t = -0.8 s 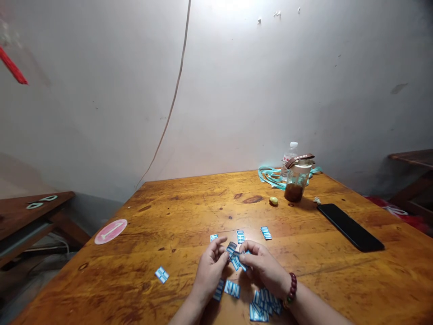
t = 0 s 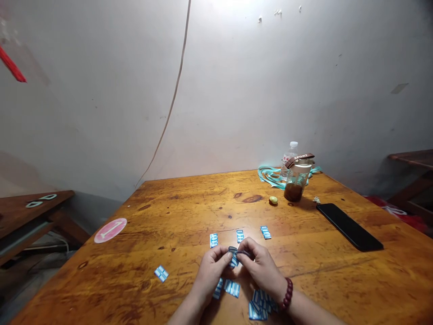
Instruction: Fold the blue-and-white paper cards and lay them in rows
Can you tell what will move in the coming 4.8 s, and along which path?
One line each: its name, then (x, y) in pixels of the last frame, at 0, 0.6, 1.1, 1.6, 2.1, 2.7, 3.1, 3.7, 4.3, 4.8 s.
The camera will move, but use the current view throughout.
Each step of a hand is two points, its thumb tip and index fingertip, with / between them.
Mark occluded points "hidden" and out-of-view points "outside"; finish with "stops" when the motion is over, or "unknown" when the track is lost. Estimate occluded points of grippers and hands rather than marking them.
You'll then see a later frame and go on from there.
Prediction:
small stack of blue-and-white paper cards: (233, 255) (233, 255) (236, 258) (233, 257) (210, 238) (223, 245) (233, 252) (234, 255) (237, 261) (232, 258)
blue-and-white paper card: (232, 288) (232, 288) (232, 288) (232, 288) (231, 287) (243, 248) hidden hidden hidden hidden
left hand: (233, 253)/(235, 256) (233, 252)/(237, 253) (238, 256)/(239, 257) (234, 255)/(234, 258) (210, 238)/(211, 235) (225, 247)/(225, 244) (233, 253)/(235, 251) (235, 254)/(239, 255) (235, 254)/(240, 258) (230, 250)/(235, 253)
right hand: (240, 254)/(241, 257) (239, 252)/(239, 254) (240, 253)/(239, 248) (240, 256)/(243, 263) (234, 292)/(230, 280) (245, 249)/(246, 249) (238, 252)/(243, 258) (240, 254)/(237, 244) (241, 253)/(237, 258) (240, 254)/(236, 258)

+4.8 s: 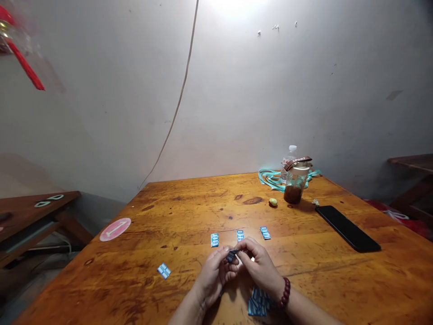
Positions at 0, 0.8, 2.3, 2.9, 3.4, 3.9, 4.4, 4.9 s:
left hand: (230, 247)/(235, 250) (238, 257)/(239, 245) (234, 251)/(236, 251) (237, 252)/(239, 255) (237, 253)/(236, 244) (235, 253)/(235, 243) (231, 250)/(235, 247) (232, 250)/(231, 248)
right hand: (240, 251)/(235, 255) (240, 247)/(239, 248) (239, 251)/(236, 251) (239, 251)/(235, 250) (241, 245)/(244, 250) stops

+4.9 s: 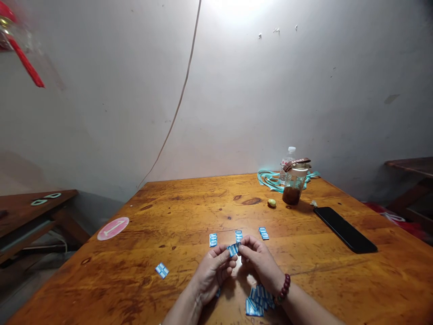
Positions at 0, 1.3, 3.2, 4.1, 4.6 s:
small stack of blue-and-white paper cards: (233, 249) (233, 251) hidden (244, 247) (235, 246)
right hand: (239, 246)/(241, 248) (239, 246)/(241, 250) (265, 267)/(264, 262) (259, 256)/(252, 252) (266, 285)/(261, 281)

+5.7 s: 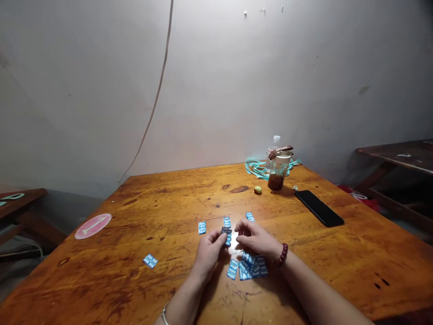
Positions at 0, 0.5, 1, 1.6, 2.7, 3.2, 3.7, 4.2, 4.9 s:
small stack of blue-and-white paper cards: (227, 236) (226, 235) (233, 239) (222, 231) (225, 233) (232, 237) (232, 240) (232, 240) (235, 242)
blue-and-white paper card: hidden hidden hidden (245, 256) (242, 247) (237, 242) hidden hidden hidden
left hand: (229, 234)/(230, 236) (227, 233)/(229, 237) (233, 235)/(238, 239) (224, 233)/(226, 232) (226, 234)/(227, 233) (234, 237)/(236, 240) (236, 240)/(236, 243) (234, 239)/(235, 244) (237, 242)/(240, 247)
right hand: (238, 241)/(236, 236) (246, 249)/(245, 249) (232, 237)/(236, 235) (252, 261)/(245, 249) (249, 245)/(244, 237) (242, 234)/(239, 236) (239, 236)/(235, 232) (239, 236)/(236, 236) (239, 237)/(236, 239)

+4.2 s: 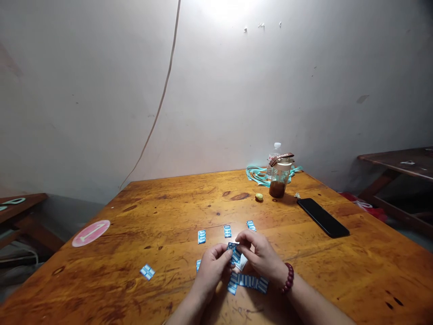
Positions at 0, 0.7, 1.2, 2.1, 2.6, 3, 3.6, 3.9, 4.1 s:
left hand: (235, 249)/(236, 255) (237, 253)/(241, 258) (226, 243)/(236, 248) (225, 242)/(231, 251) (225, 241)/(231, 249) (228, 243)/(233, 251) (226, 240)/(231, 249) (227, 242)/(232, 251) (231, 245)/(237, 245)
right hand: (240, 246)/(237, 246) (240, 247)/(237, 249) (238, 244)/(236, 247) (237, 252)/(228, 246) (236, 247)/(233, 246) (236, 250)/(231, 250) (236, 251)/(229, 244) (236, 244)/(234, 247) (238, 240)/(236, 246)

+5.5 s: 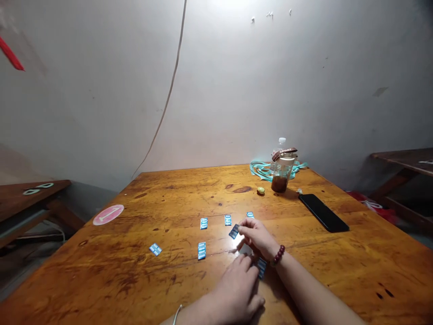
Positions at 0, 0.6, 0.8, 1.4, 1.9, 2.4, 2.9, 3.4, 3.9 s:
small stack of blue-and-white paper cards: (234, 231) (227, 248) (227, 248) (228, 246) (229, 247) (232, 245) (236, 242) (229, 240) (228, 234)
left hand: (264, 301)/(266, 273) (262, 307)/(269, 269) (262, 306)/(269, 272) (263, 304)/(266, 286) (230, 257)/(235, 251) (237, 246)/(243, 246) (237, 240)/(240, 244) (230, 234)/(230, 233) (229, 233)/(230, 235)
right hand: (239, 229)/(238, 231) (235, 242)/(231, 244) (234, 241)/(230, 241) (246, 234)/(241, 231) (257, 250)/(252, 246) (256, 246)/(255, 247) (250, 246)/(247, 243) (252, 243)/(252, 245) (236, 234)/(233, 238)

